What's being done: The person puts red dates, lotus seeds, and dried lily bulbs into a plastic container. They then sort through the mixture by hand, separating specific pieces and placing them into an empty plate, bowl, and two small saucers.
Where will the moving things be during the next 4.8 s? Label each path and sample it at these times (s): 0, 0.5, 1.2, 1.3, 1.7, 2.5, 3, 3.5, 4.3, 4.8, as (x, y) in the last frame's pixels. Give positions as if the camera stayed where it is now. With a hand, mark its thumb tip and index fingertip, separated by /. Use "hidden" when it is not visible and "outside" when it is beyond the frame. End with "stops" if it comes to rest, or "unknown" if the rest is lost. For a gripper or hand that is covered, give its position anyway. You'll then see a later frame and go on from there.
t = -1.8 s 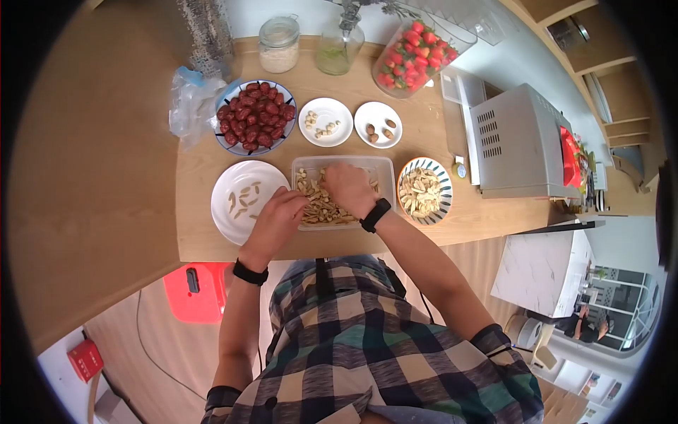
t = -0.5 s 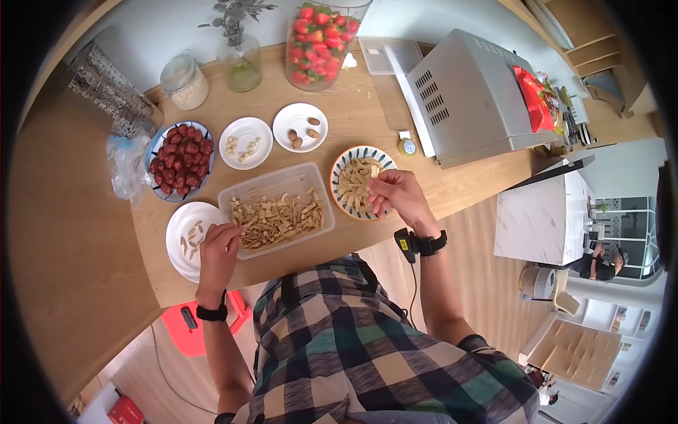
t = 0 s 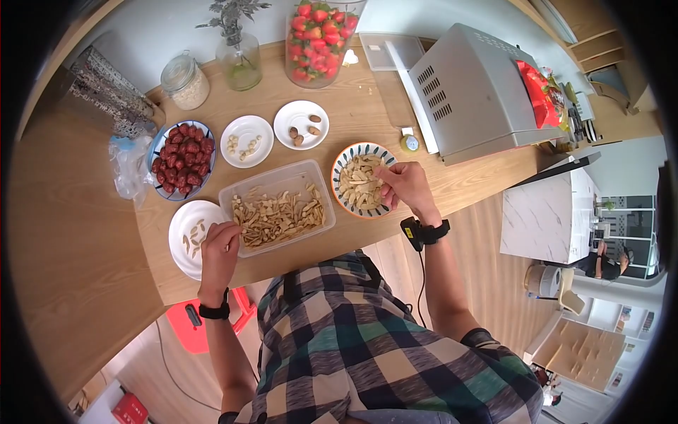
left hand: (235, 235)/(239, 229) (235, 235)/(239, 229) (238, 235)/(239, 228) (243, 230)/(246, 221) (278, 205)/(287, 194) (270, 215)/(271, 209) (277, 221)/(282, 211) (263, 215)/(263, 211) (245, 230)/(248, 219) (262, 227)/(266, 219)
right hand: (376, 170)/(380, 184) (387, 173)/(384, 173) (336, 200)/(335, 197) (333, 200)/(334, 200) (336, 201)/(333, 203) (338, 202)/(333, 205) (333, 198)/(331, 201) (334, 200)/(333, 206) (333, 199)/(333, 205) (301, 208)/(301, 208)

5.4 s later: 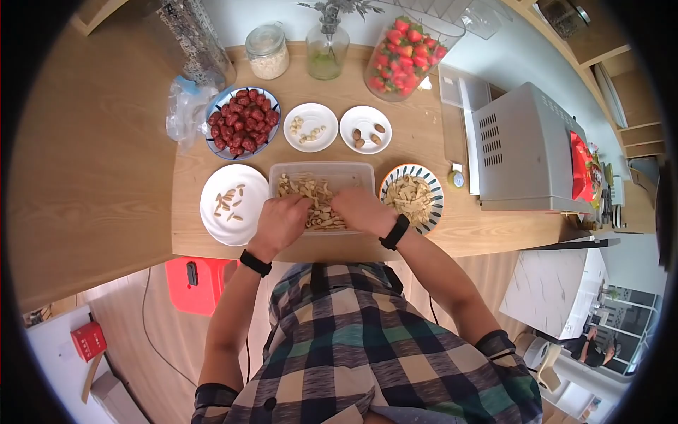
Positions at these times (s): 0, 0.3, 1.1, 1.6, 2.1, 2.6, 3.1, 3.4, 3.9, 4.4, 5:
pale dried slice: hidden (337, 198) (405, 195) (428, 192) hidden hidden hidden hidden hidden hidden hidden
left hand: (303, 209)/(307, 206) (303, 209)/(308, 204) (309, 207)/(311, 204) (306, 208)/(309, 204) (306, 207)/(309, 205) (306, 206)/(308, 205) (306, 206)/(309, 202) (331, 223)/(336, 210) (226, 217)/(224, 213) (331, 203)/(336, 200) (338, 204)/(344, 199)
right hand: (342, 212)/(341, 211) (338, 206)/(342, 207) (402, 204)/(404, 204) (428, 201)/(426, 199) (431, 197)/(428, 198) (436, 195)/(432, 198) (405, 201)/(403, 195) (332, 219)/(326, 205) (373, 206)/(373, 200) stops

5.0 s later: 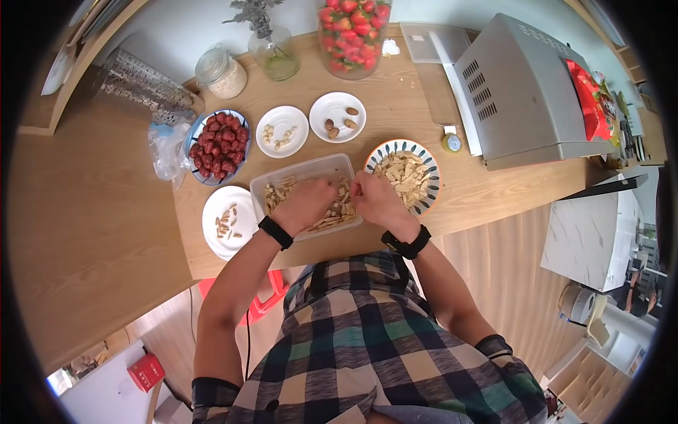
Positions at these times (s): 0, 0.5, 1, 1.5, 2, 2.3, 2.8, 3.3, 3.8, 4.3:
left hand: (325, 201)/(330, 195) (335, 205)/(336, 199) (289, 154)/(287, 152) (275, 136)/(270, 136) (295, 210)/(295, 203) (295, 216)/(296, 212) (294, 216)/(294, 214) (294, 216)/(293, 215) (299, 214)/(299, 202) (302, 213)/(302, 203)
right hand: (358, 194)/(357, 193) (358, 194)/(356, 194) (358, 195)/(357, 193) (360, 195)/(356, 194) (354, 197)/(355, 193) (342, 211)/(334, 205) (336, 207)/(337, 207) (328, 205)/(321, 200) (315, 202)/(317, 198) (310, 202)/(311, 200)

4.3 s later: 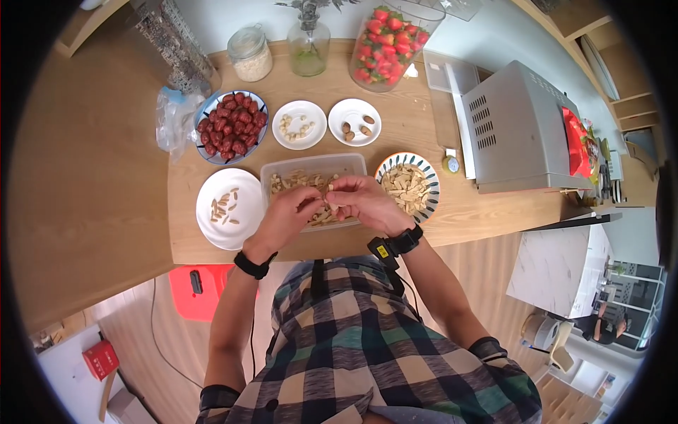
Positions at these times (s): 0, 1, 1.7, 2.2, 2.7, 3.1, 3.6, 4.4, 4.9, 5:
small bunch of pale dried slices: (329, 191) (352, 198) hidden hidden hidden hidden hidden hidden hidden hidden
thin tan dried slice: hidden hidden hidden hidden hidden hidden hidden (330, 197) (354, 163) (378, 161)
left hand: (317, 204)/(318, 195) (289, 170)/(295, 162) (292, 208)/(296, 202) (288, 207)/(294, 199) (301, 199)/(312, 191) (296, 200)/(302, 195) (329, 209)/(341, 208) (327, 201)/(330, 201) (352, 165)/(360, 165) (374, 161)/(382, 162)
right hand: (330, 194)/(329, 192) (354, 186)/(346, 185) (419, 191)/(416, 185) (403, 191)/(399, 188) (370, 211)/(371, 210) stops

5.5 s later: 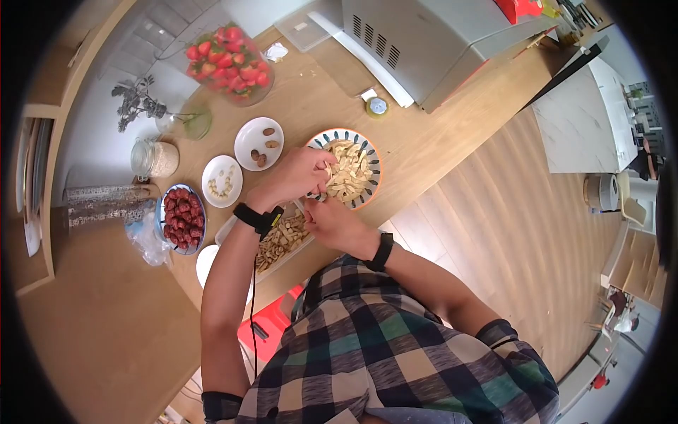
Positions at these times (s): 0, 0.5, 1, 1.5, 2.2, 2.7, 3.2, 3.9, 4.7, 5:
left hand: (324, 173)/(332, 169) (327, 169)/(337, 160) (292, 240)/(294, 236) (295, 229)/(296, 226) (273, 211)/(270, 210) (267, 205)/(268, 198) (276, 211)/(279, 201) (212, 199)/(214, 192) (279, 229)/(281, 224) (223, 205)/(223, 206)
right hand: (310, 223)/(311, 221) (309, 223)/(310, 218) (308, 222)/(309, 207) (310, 225)/(309, 209) (309, 225)/(314, 216) (307, 223)/(314, 217) stops

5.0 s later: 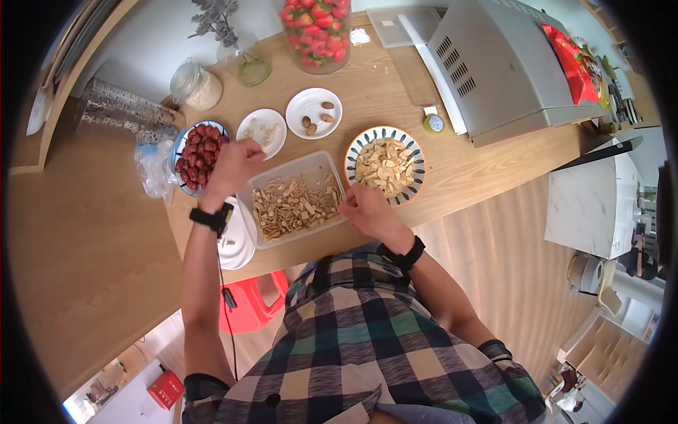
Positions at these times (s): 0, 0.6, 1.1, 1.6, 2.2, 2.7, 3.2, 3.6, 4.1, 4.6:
left hand: (264, 157)/(262, 158) (283, 204)/(290, 196) (299, 215)/(301, 213) (282, 196)/(283, 198) (372, 158)/(377, 150) (273, 217)/(278, 211) (275, 213)/(280, 208) (270, 204)/(275, 206) (273, 210)/(280, 202) (274, 211)/(282, 202)
right hand: (340, 209)/(350, 206) (338, 208)/(349, 204) (339, 209)/(350, 207) (340, 207)/(349, 204) (340, 207)/(350, 206) (337, 209)/(349, 207) (339, 207)/(348, 209) (340, 207)/(348, 206) (313, 201)/(320, 196) (291, 209)/(291, 210)

